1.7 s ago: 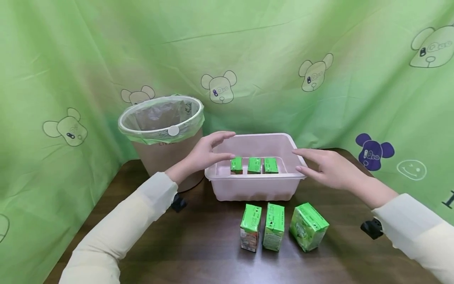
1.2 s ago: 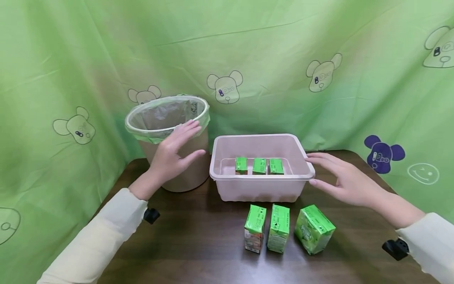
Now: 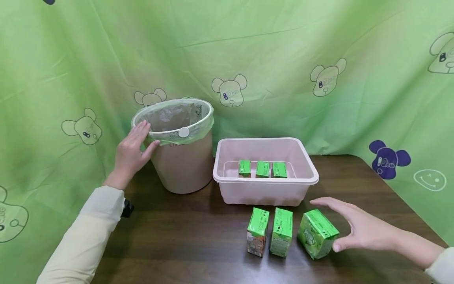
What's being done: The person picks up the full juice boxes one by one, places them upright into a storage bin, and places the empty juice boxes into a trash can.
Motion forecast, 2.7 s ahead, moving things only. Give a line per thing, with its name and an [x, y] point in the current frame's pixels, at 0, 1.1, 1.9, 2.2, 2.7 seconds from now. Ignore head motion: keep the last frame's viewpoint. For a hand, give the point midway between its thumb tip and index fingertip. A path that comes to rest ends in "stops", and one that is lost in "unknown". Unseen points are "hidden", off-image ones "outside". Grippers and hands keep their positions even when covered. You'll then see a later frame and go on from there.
green juice box: [318, 234] [316, 235] [315, 207] [306, 187] [272, 149]
right hand: [332, 223] [324, 227] [325, 199] [317, 179] [284, 141]

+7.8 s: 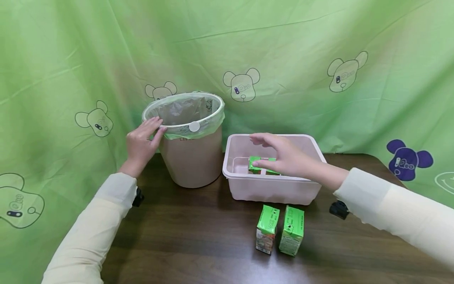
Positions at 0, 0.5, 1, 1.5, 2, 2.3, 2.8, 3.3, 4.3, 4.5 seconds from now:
green juice box: [292, 230] [292, 230] [292, 230] [292, 230] [292, 231] [292, 229] [294, 220] [295, 205] [252, 138] [235, 120]
right hand: [263, 151] [284, 176] [296, 204] [302, 222] [301, 223] [300, 220] [303, 212] [303, 195] [266, 130] [252, 115]

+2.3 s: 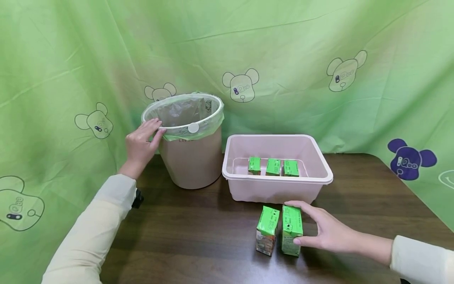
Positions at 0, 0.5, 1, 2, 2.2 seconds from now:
green juice box: [292, 230] [294, 221] [294, 206] [250, 139] [233, 120]
right hand: [300, 221] [303, 213] [303, 195] [264, 130] [250, 115]

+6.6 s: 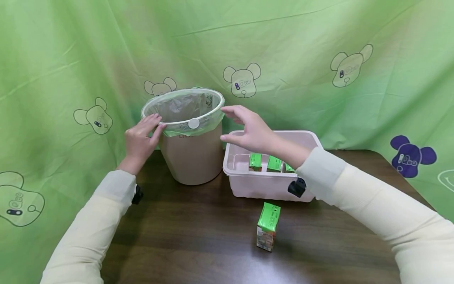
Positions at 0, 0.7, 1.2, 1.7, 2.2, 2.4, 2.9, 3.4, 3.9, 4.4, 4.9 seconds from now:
orange juice box with green top: [267, 226] [267, 226] [267, 226] [267, 226] [267, 227] [267, 228] [266, 227] [255, 207] [236, 170] [220, 126] [209, 91]
right hand: [233, 124] [250, 158] [267, 192] [276, 212] [278, 221] [277, 221] [276, 218] [266, 199] [251, 162] [234, 118] [223, 82]

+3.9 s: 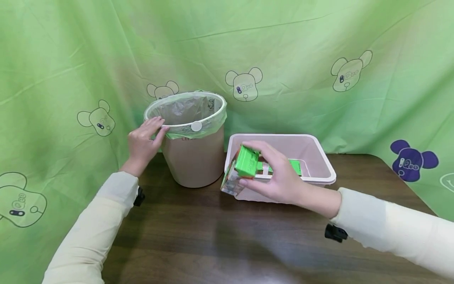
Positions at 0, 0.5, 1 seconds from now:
orange juice box with green top: [239, 171] [224, 128] [213, 94]
right hand: [253, 164] [237, 120] [226, 85]

